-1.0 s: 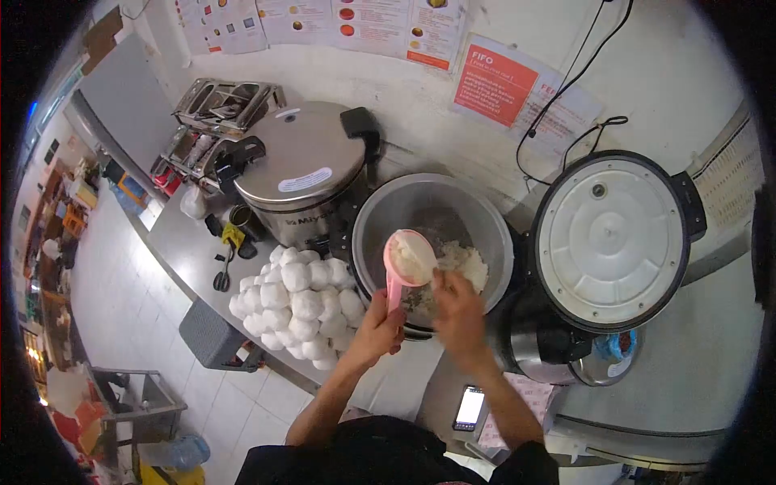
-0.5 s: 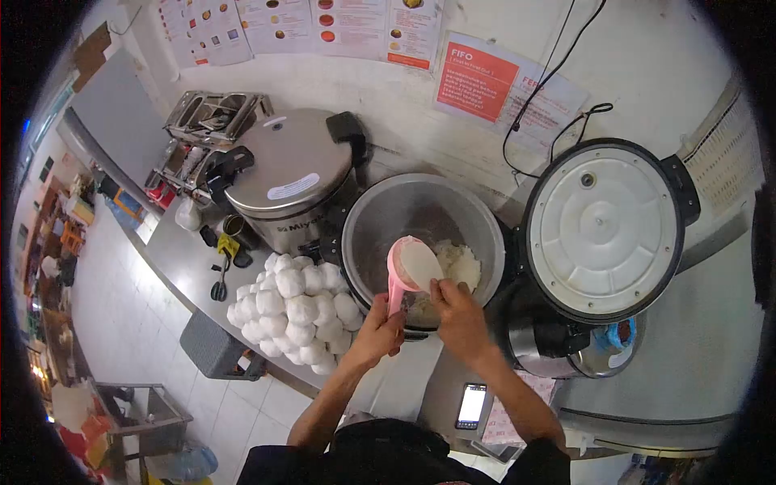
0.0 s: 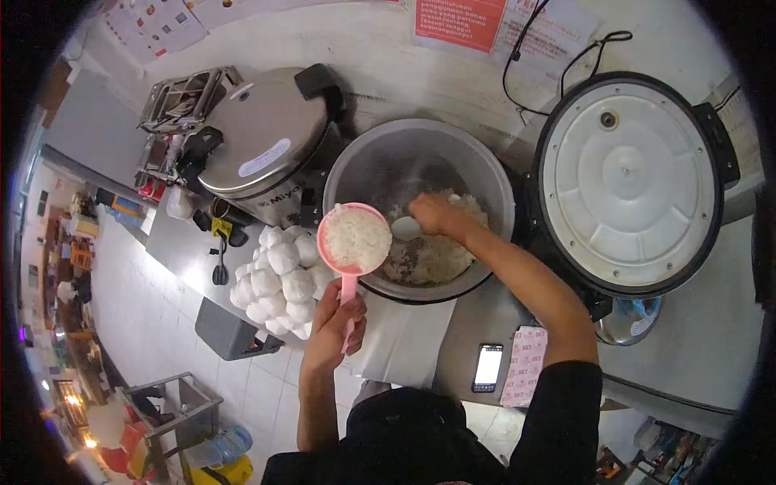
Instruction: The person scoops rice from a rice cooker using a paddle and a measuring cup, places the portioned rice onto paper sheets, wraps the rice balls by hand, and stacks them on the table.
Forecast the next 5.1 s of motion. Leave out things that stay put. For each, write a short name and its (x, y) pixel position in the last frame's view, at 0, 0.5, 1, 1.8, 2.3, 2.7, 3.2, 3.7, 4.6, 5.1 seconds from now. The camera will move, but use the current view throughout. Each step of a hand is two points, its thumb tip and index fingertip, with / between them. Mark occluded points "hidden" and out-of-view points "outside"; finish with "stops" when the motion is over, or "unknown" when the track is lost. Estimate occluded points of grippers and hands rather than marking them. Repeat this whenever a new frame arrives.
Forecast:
pink measuring cup: (354, 241) (346, 261) (396, 229) (409, 207) (414, 224) (455, 333) (404, 338) (428, 212) (389, 237) (389, 237)
white rice paddle: (409, 227) (421, 258) (405, 231) (442, 211) (439, 257) (425, 250) stops
rice portion: (355, 236) (335, 258) (377, 236) (398, 222) (406, 245) (438, 339) (406, 351) (379, 359) stops
left hand: (357, 304)/(357, 286) (338, 322)/(338, 303) (380, 297)/(380, 287) (398, 283)/(396, 276) (400, 308)/(404, 299) (416, 385)/(426, 384) (350, 374)/(346, 375) (351, 366)/(354, 369) (349, 368)/(351, 363) (362, 354)/(359, 342)
right hand: (425, 223)/(422, 217) (442, 242)/(427, 242) (420, 293)/(406, 263) (455, 300)/(447, 257) (458, 267)/(448, 247) (452, 357)/(442, 337) (386, 350)/(393, 341) (396, 267)/(408, 238) (417, 393)/(417, 388) (424, 360)/(425, 359)

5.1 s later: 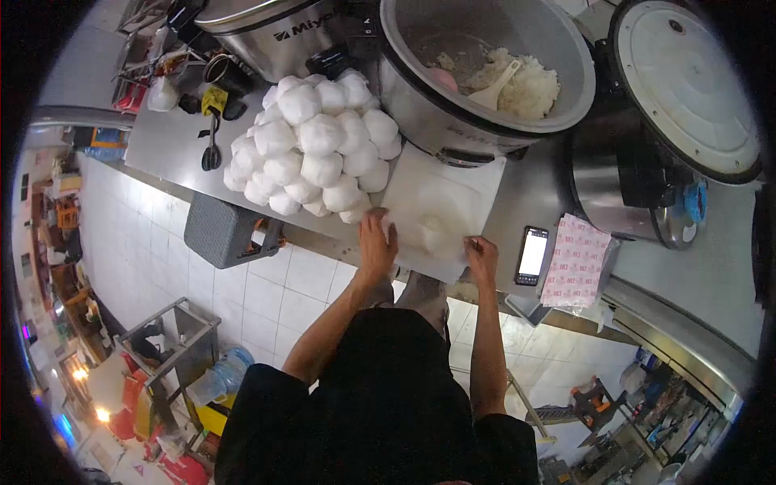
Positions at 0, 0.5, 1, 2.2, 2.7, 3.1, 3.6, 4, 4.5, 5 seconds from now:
rice portion: (430, 233) (430, 233) (430, 233) (429, 247) (428, 236) (429, 239) (429, 236) (431, 229) (422, 251) (369, 277)
white wrapping paper sheet: (432, 230) (429, 222) (429, 224) (424, 240) (422, 233) (423, 237) (424, 237) (427, 231) (426, 240) (394, 246)
left hand: (397, 232)/(394, 216) (421, 275)/(431, 240) (420, 279)/(433, 248) (409, 235)/(412, 216) (405, 223)/(413, 216) (397, 239)/(409, 224) (401, 230)/(408, 226) (408, 219)/(411, 215) (406, 243)/(412, 227) (361, 279)/(364, 257)
right hand: (467, 242)/(467, 242) (448, 192)/(455, 181) (445, 221)/(447, 216) (437, 260)/(441, 254) (454, 244)/(454, 234) (448, 263)/(446, 246) (453, 251)/(450, 241) (453, 232)/(453, 228) (438, 250)/(439, 232) (396, 257)/(393, 244)

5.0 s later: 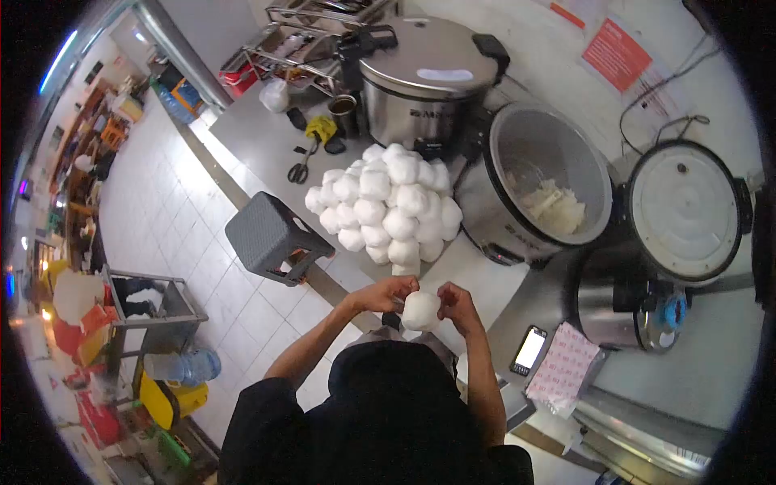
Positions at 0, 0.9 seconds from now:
rice portion: (421, 310) (421, 288)
white wrapping paper sheet: (421, 312) (420, 288)
left hand: (407, 315)/(417, 298) (420, 288)/(428, 280)
right hand: (436, 310)/(437, 298) (421, 284)/(417, 257)

